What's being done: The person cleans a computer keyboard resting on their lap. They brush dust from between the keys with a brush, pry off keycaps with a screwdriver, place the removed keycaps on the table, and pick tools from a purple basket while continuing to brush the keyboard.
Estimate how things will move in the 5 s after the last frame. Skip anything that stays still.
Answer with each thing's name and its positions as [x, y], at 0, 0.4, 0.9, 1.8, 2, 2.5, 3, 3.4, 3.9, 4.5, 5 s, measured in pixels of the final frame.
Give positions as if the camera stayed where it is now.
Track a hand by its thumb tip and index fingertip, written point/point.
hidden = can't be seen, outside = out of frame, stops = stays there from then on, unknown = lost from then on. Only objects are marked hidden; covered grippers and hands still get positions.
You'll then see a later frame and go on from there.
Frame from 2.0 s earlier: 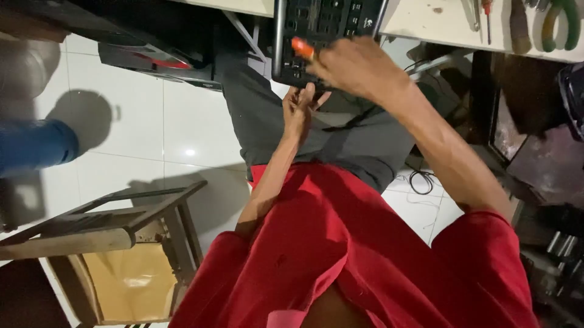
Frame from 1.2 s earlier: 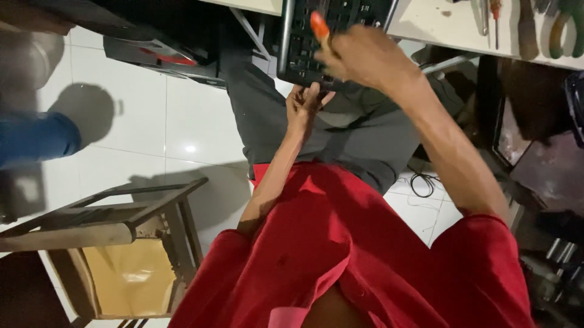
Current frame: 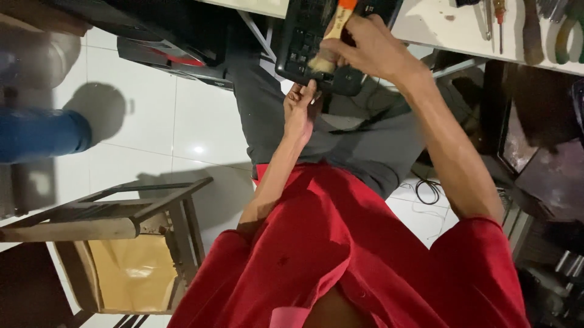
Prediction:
black computer keyboard: [336, 26] [344, 18] [345, 16] [346, 15] [348, 11] [349, 5] [350, 12] [347, 13] [347, 17] [348, 18] [337, 22]
paintbrush with orange-tipped wooden handle: [336, 32] [328, 38] [327, 32] [317, 36] [323, 32] [327, 41] [321, 35] [326, 38] [327, 39] [326, 25] [323, 22]
left hand: [313, 84]/[296, 101] [316, 86]/[297, 100] [315, 84]/[295, 99] [315, 85]/[309, 84] [317, 86]/[300, 97] [316, 88]/[294, 99] [314, 84]/[292, 97] [315, 89]/[296, 98] [314, 87]/[293, 96] [312, 86]/[286, 62] [310, 84]/[292, 61]
right hand: [325, 42]/[329, 40] [320, 48]/[339, 53] [319, 46]/[340, 55] [307, 49]/[326, 51] [312, 49]/[337, 55] [320, 58]/[341, 63] [310, 51]/[340, 64] [316, 52]/[339, 54] [319, 54]/[342, 61] [314, 36]/[320, 38] [314, 32]/[308, 24]

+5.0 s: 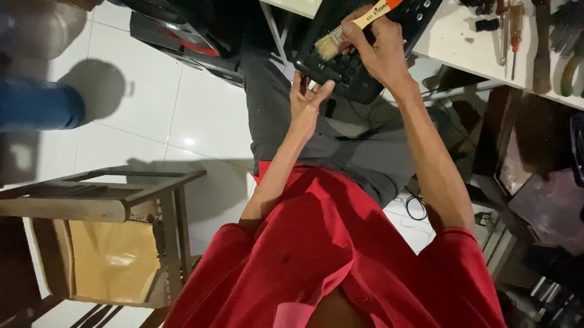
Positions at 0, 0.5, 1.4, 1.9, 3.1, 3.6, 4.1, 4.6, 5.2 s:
black computer keyboard: [365, 27] [365, 27] [365, 25] [376, 18] [381, 21] stops
paintbrush with orange-tipped wooden handle: [358, 24] [357, 21] [355, 19] [340, 25] [329, 27] [335, 28] [339, 34] stops
left hand: [330, 84]/[315, 60] [303, 65]/[309, 67] [304, 67]/[293, 83] [310, 70]/[313, 68] [311, 68]/[317, 68] [310, 71]/[302, 85] stops
right hand: [348, 32]/[341, 24] [348, 30]/[342, 21] [348, 26]/[342, 20] [327, 32]/[326, 29] [319, 40]/[338, 51] [325, 39]/[354, 53] [328, 45]/[356, 59] [330, 48]/[351, 53] [329, 50]/[341, 57]

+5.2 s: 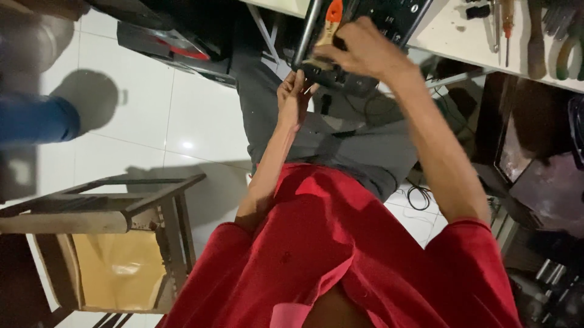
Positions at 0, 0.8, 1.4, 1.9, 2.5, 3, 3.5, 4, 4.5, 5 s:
black computer keyboard: [369, 15] [366, 16] [365, 16] [361, 18] [360, 17] [365, 19] [364, 22] [362, 21] [363, 27] [365, 28]
paintbrush with orange-tipped wooden handle: [328, 35] [333, 41] [318, 44] [310, 69] [322, 43] [322, 32] [343, 42] [333, 38] [311, 39] [317, 41]
left hand: [303, 73]/[297, 87] [303, 73]/[304, 82] [302, 72]/[292, 91] [299, 72]/[305, 76] [299, 73]/[292, 91] [302, 71]/[298, 83] stops
right hand: [318, 50]/[331, 55] [327, 58]/[349, 61] [311, 59]/[332, 62] [312, 74]/[302, 54] [313, 53]/[316, 45] [309, 46]/[326, 56] [333, 58]/[346, 59] [326, 50]/[340, 57] [302, 52]/[310, 56] [309, 57]/[325, 61]

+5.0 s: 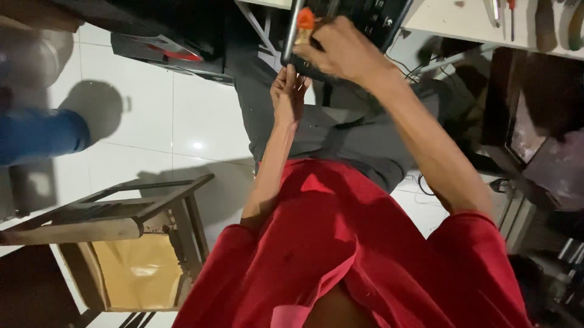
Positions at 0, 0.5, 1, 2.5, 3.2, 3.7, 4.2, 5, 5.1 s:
black computer keyboard: [354, 14] [352, 17] [343, 25] outside [350, 5] [337, 60] [345, 79] [340, 84] [338, 83]
paintbrush with orange-tipped wooden handle: [304, 33] [322, 35] [425, 41] [433, 67] [505, 45] outside outside [446, 2] [454, 15]
left hand: [292, 68]/[291, 80] [293, 67]/[291, 79] [291, 72]/[293, 76] [320, 79]/[322, 78] [339, 66]/[340, 52] [339, 116]/[334, 131] [359, 125]/[377, 115] [387, 8]/outside [382, 12]/outside
right hand: [297, 50]/[315, 53] [313, 52]/[332, 59] [413, 54]/[402, 43] [408, 71]/[415, 73] [476, 74]/[497, 71] [478, 2]/[506, 25] [413, 8]/[411, 8] [412, 24]/outside [423, 29]/[423, 19]

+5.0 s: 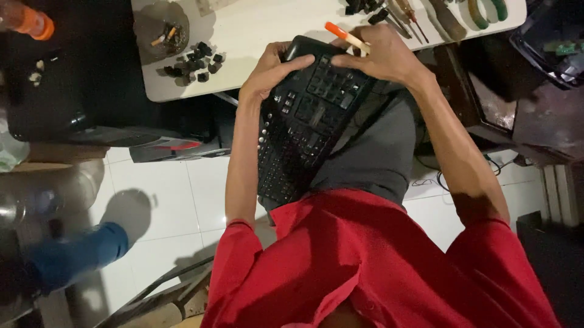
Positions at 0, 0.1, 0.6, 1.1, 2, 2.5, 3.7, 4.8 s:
black computer keyboard: [303, 123] [302, 123] [300, 130] [304, 139] [300, 145] [299, 141] [298, 135] [300, 136]
paintbrush with orange-tipped wooden handle: [352, 40] [363, 45] [420, 25] [382, 52] [356, 65] [340, 77] [372, 63] [367, 49]
left hand: [311, 60]/[297, 46] [311, 63]/[285, 36] [318, 74]/[294, 43] [328, 77]/[334, 62] [326, 81]/[328, 70] [329, 75]/[331, 70] [290, 78]/[297, 76] [296, 69]/[305, 76]
right hand: [335, 63]/[333, 45] [344, 63]/[344, 56] [404, 23]/[381, 30] [364, 60]/[365, 44] [342, 76]/[343, 66] [341, 81]/[341, 76] [354, 72]/[350, 76] [352, 61]/[350, 50]

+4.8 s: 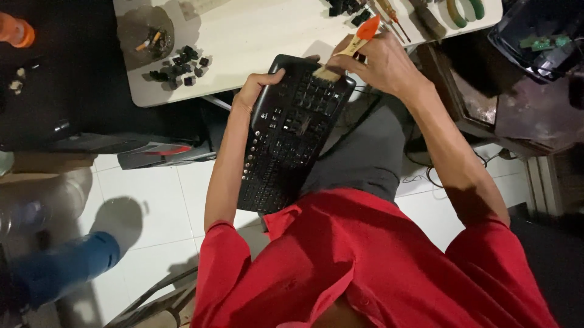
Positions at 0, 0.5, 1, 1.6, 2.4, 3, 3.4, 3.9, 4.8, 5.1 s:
paintbrush with orange-tipped wooden handle: [348, 50] [335, 69] [338, 71] [338, 78] [346, 77] [332, 79] [335, 77] [339, 84] [333, 102] [323, 111]
left hand: [281, 71]/[291, 78] [288, 69]/[301, 77] [295, 68]/[322, 54] [287, 71]/[306, 58] [291, 71]/[310, 61] [295, 71]/[311, 75] [288, 72]/[300, 82] [287, 75]/[312, 63] [289, 71]/[312, 64] [290, 69]/[309, 73]
right hand: [334, 62]/[332, 51] [322, 77]/[314, 68] [330, 78]/[343, 72] [329, 85]/[323, 80] [339, 87]/[344, 69] [321, 83]/[314, 70] [324, 85]/[319, 80] [327, 87]/[333, 80] [327, 99]/[322, 92] [312, 104]/[308, 92]

